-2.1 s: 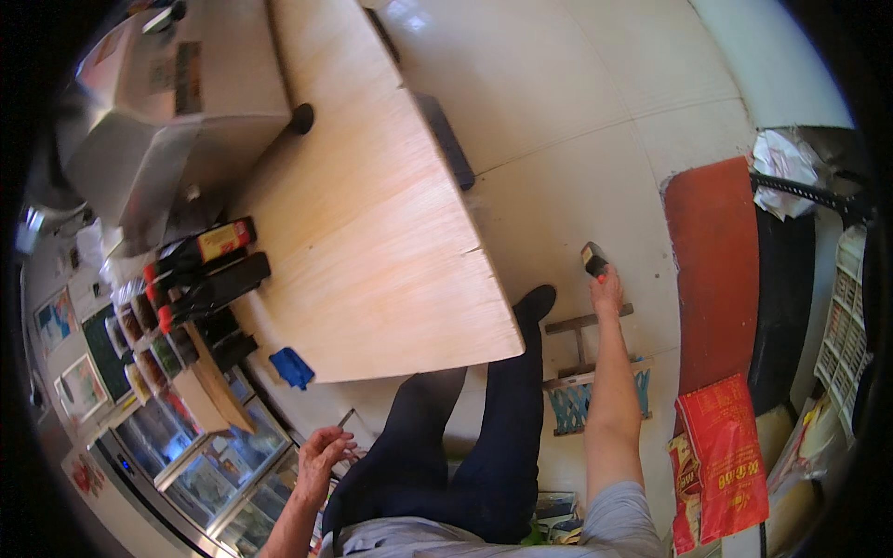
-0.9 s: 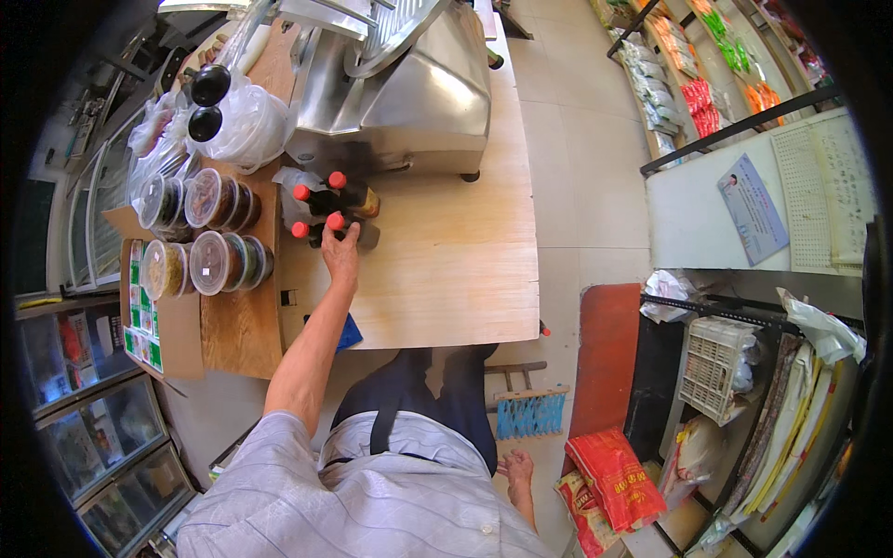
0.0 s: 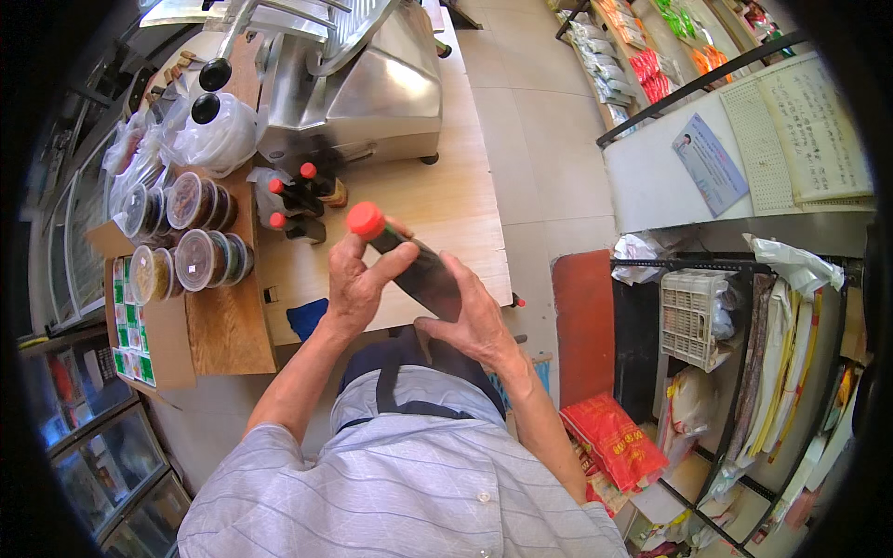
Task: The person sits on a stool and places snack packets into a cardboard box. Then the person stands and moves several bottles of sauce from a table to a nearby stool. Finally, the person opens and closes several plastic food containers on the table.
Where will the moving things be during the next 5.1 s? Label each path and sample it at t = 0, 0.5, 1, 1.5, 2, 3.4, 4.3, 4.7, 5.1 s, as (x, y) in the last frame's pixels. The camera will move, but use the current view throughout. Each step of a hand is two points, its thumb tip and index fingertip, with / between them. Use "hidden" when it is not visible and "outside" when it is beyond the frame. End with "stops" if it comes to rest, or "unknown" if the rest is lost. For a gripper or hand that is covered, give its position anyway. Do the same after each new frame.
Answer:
dark sauce bottle with red cap: (416, 271) (553, 269) (590, 301) (591, 319) (567, 322) (549, 283) (510, 278) (507, 280) (514, 299)
left hand: (408, 250)/(403, 233) (475, 332)/(486, 286) (502, 371)/(502, 300) (514, 385)/(507, 302) (480, 369)/(495, 299) (398, 321)/(397, 321) (396, 346)/(391, 347) (399, 343)/(395, 344) (399, 330)/(389, 332)
right hand: (427, 315)/(448, 255) (506, 317)/(525, 261) (695, 280)/(684, 241) (725, 288)/(699, 248) (718, 305)/(691, 274) (557, 287)/(564, 286) (511, 286)/(520, 284) (508, 287)/(518, 284) (516, 293)/(521, 290)

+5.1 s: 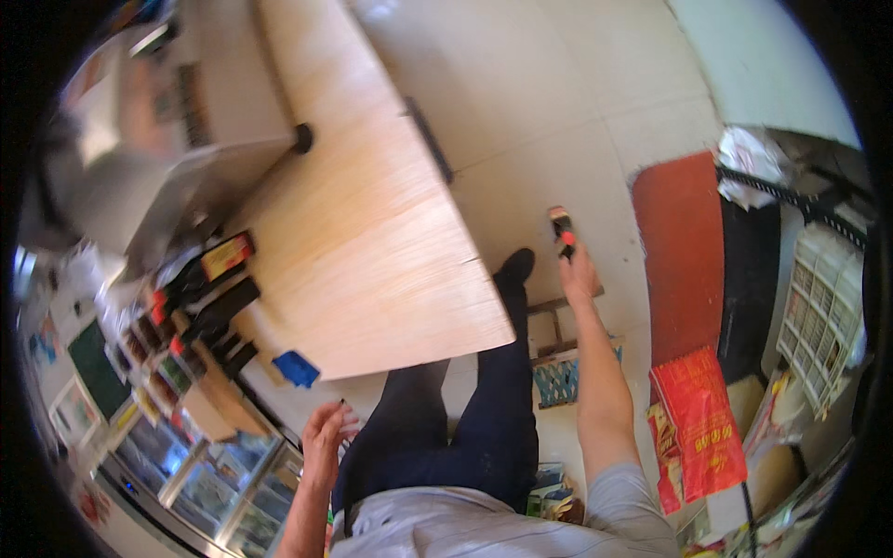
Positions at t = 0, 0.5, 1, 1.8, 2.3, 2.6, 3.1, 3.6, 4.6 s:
dark sauce bottle with red cap: (209, 266) (209, 266) (209, 262) (219, 263) (247, 465) (292, 496) outside outside outside
left hand: (337, 415)/(339, 404) (220, 373)/(222, 359) (185, 285)/(172, 269) (198, 273)/(195, 265) (196, 523)/(190, 512) (183, 542)/(156, 513) outside/(256, 531) (268, 553)/(196, 539) outside/(267, 522)
right hand: (565, 257)/(574, 249) (562, 387)/(572, 373) (533, 445)/(546, 432) (527, 453)/(539, 440) (257, 501)/(217, 481) (250, 539)/(242, 521) unknown

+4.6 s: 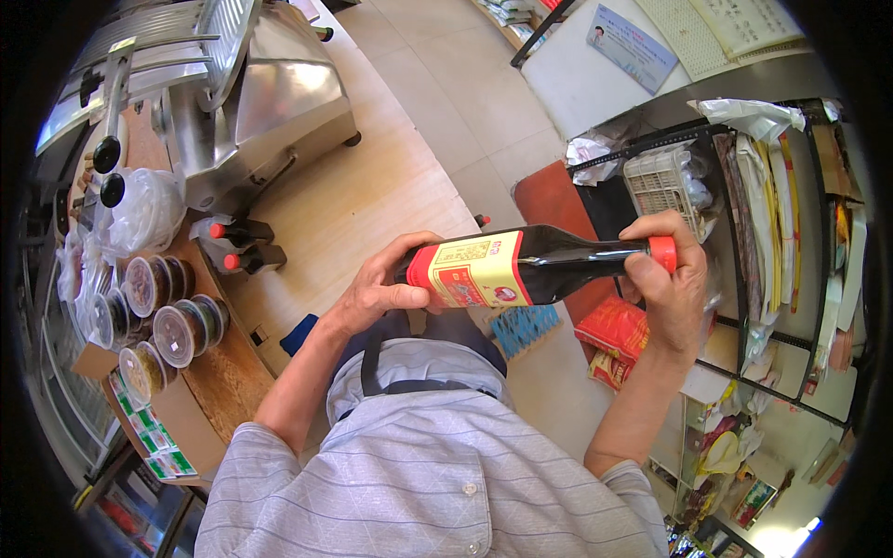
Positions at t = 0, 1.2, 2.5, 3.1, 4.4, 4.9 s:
dark sauce bottle with red cap: (519, 268) (532, 257) (504, 246) (504, 246) (497, 254) (497, 254)
left hand: (427, 297)/(439, 242) (400, 282)/(391, 282) (400, 303)/(387, 309) (401, 307)/(390, 311) (259, 257)/(239, 265) (269, 253)/(243, 255)
right hand: (631, 250)/(632, 238) (535, 271)/(542, 271) (504, 261)/(512, 266) (505, 259)/(511, 268) (528, 327)/(529, 322) (529, 350)/(531, 345)

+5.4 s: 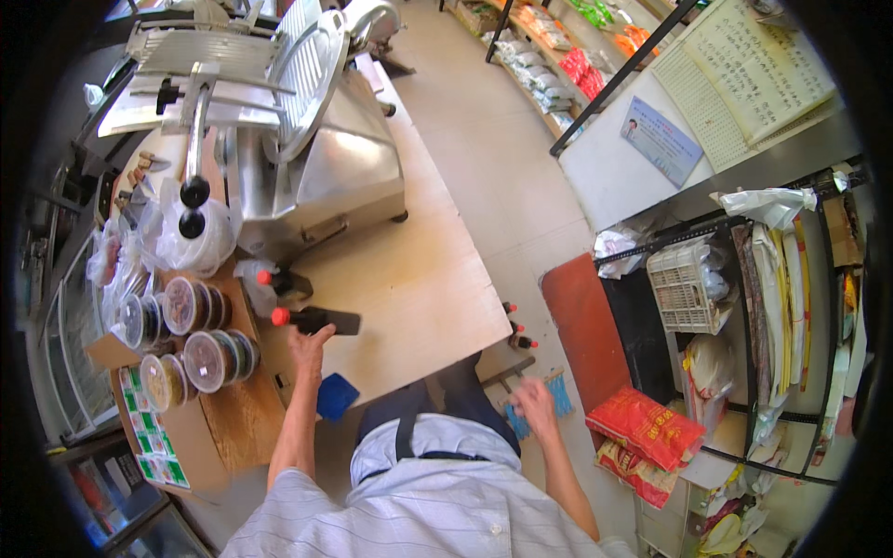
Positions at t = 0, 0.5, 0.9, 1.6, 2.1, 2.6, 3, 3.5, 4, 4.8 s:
dark sauce bottle with red cap: (321, 321) (433, 318) (474, 334) (522, 351) (521, 345) (520, 350) (546, 358) (531, 361) (544, 340) (530, 311)
left hand: (331, 326)/(317, 314) (437, 338)/(424, 291) (481, 366)/(474, 300) (428, 334)/(455, 319) (419, 345)/(441, 324) (440, 372)/(439, 309) (449, 344)/(448, 318) (419, 349)/(416, 344) (436, 350)/(429, 349) (426, 377)/(418, 378)
right hand: (517, 392)/(521, 383) (452, 382)/(456, 335) (534, 328)/(533, 288) (601, 341)/(606, 325) (641, 311)/(625, 310) (636, 336)/(626, 333) (592, 363)/(597, 364) (543, 369)/(550, 368) (553, 349)/(560, 348) (538, 316)/(543, 316)

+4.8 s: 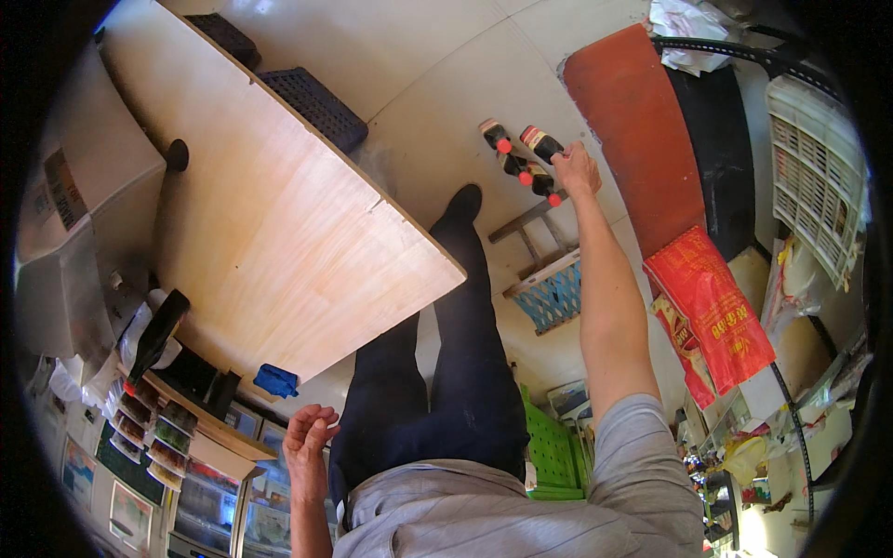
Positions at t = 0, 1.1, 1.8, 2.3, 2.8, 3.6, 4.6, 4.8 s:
dark sauce bottle with red cap: (544, 145) (528, 131) stops
dark sauce bottle with red cap: (158, 332) (158, 332) (158, 332) (171, 313) (176, 299) (239, 530) outside outside
left hand: (320, 420)/(319, 407) (333, 407)/(330, 394) (189, 376)/(186, 365) (174, 297)/(161, 303) (179, 292)/(168, 299) (267, 491)/(235, 480) outside/(233, 554) outside
right hand: (559, 157)/(569, 152) (541, 143)/(557, 143) (529, 322)/(536, 307) (546, 390)/(557, 378) (523, 421)/(535, 406) (231, 547)/(209, 543) unknown

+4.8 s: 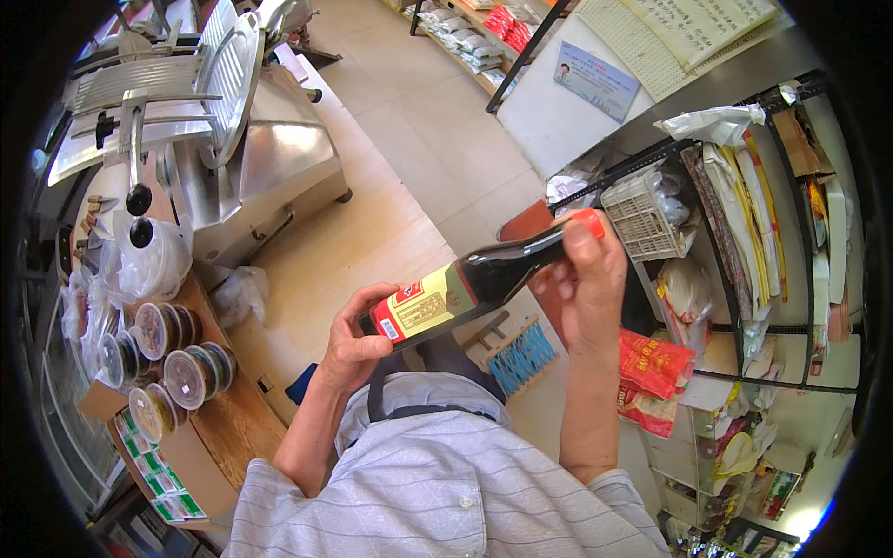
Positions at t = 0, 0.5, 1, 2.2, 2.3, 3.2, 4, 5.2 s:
dark sauce bottle with red cap: (472, 286) (467, 293) (472, 300) (505, 306) (520, 303) (538, 269) (512, 268) (504, 272)
left hand: (389, 346)/(396, 288) (391, 350)/(386, 282) (410, 361)/(392, 279) (405, 332)/(398, 289) (395, 326)/(388, 294) (435, 314)/(425, 311) (439, 325)/(426, 330) (444, 325)/(430, 330)
right hand: (573, 224)/(560, 230) (603, 216)/(584, 234) (606, 238)/(591, 242) (564, 295)/(568, 296) (564, 294)/(570, 295) (548, 277)/(554, 279) (520, 276)/(527, 276) (519, 289)/(522, 294)

